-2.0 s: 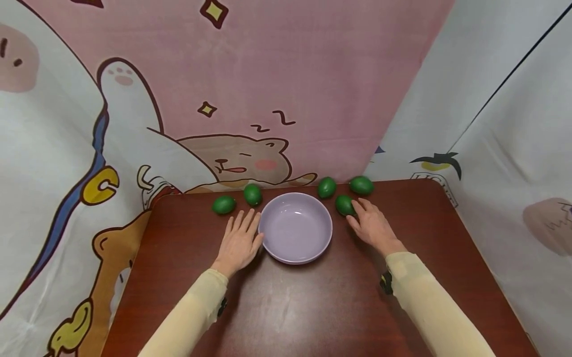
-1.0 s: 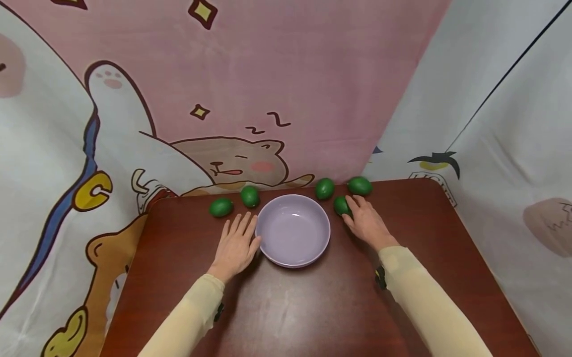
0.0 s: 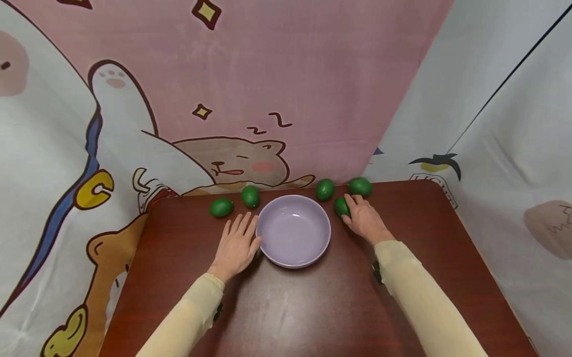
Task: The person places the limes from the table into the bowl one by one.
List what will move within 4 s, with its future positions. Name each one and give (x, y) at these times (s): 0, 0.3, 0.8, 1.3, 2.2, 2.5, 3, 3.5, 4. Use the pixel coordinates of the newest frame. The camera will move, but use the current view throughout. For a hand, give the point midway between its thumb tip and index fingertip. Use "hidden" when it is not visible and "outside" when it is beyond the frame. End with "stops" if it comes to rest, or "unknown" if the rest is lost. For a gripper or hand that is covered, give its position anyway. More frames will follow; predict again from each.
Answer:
green lime: (343, 207) (343, 207) (343, 207) (343, 209) (344, 208) (343, 208) (334, 208) (324, 210) (318, 214)
right hand: (352, 205) (351, 206) (352, 208) (351, 211) (352, 207) (351, 207) (342, 207) (331, 210) (325, 213)

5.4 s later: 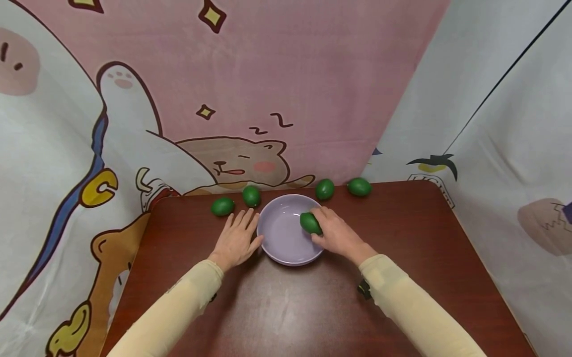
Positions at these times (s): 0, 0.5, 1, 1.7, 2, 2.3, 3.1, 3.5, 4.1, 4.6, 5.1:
green lime: (311, 224) (309, 229) (309, 231) (307, 235) (306, 237) (306, 239) stops
right hand: (318, 223) (315, 229) (315, 231) (313, 235) (313, 238) stops

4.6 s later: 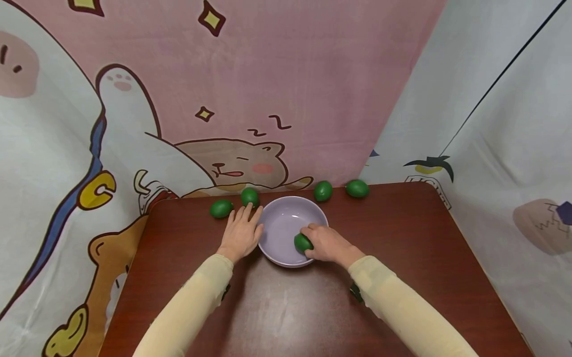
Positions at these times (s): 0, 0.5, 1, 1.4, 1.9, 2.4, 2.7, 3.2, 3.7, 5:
right hand: (310, 244) (309, 242) (309, 242) (313, 232) (319, 219) (324, 211) (327, 207) (328, 203) (330, 199) (328, 194)

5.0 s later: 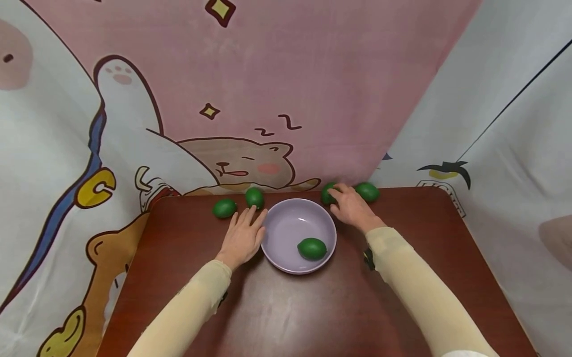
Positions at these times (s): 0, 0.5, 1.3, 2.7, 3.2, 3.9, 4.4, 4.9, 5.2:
green lime: (330, 193) (330, 193) (329, 194) (335, 206) (337, 208) (338, 211) (340, 210) (345, 205) (348, 205)
right hand: (337, 197) (336, 197) (333, 197) (338, 206) (341, 209) (344, 210) (345, 208) (350, 203) (352, 203)

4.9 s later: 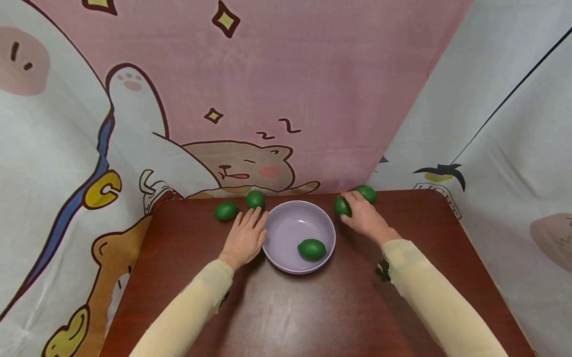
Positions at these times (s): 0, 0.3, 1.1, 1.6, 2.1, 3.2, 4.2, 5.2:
green lime: (343, 206) (346, 206) (343, 205) (339, 206) (332, 207) (319, 215) (315, 223) (314, 228)
right hand: (348, 204) (350, 204) (346, 204) (342, 206) (336, 207) (323, 215) (319, 224) (317, 228)

